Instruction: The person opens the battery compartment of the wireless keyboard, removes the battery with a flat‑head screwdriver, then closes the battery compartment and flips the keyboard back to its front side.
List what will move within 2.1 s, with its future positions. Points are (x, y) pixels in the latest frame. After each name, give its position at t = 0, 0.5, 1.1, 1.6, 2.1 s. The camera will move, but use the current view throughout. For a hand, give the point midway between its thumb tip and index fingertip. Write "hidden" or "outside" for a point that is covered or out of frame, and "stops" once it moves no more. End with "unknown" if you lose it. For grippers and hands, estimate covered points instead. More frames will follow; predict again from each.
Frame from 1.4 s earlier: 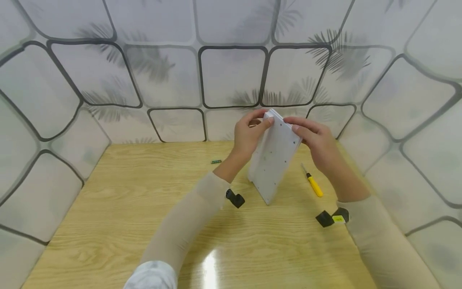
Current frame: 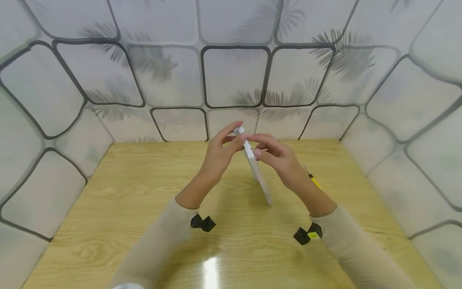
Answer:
white wireless keyboard: (255, 164) (243, 172) (231, 183) (233, 190) hidden
left hand: (244, 129) (217, 143) (196, 165) (194, 175) unknown
right hand: (252, 145) (237, 169) (256, 190) (270, 186) unknown

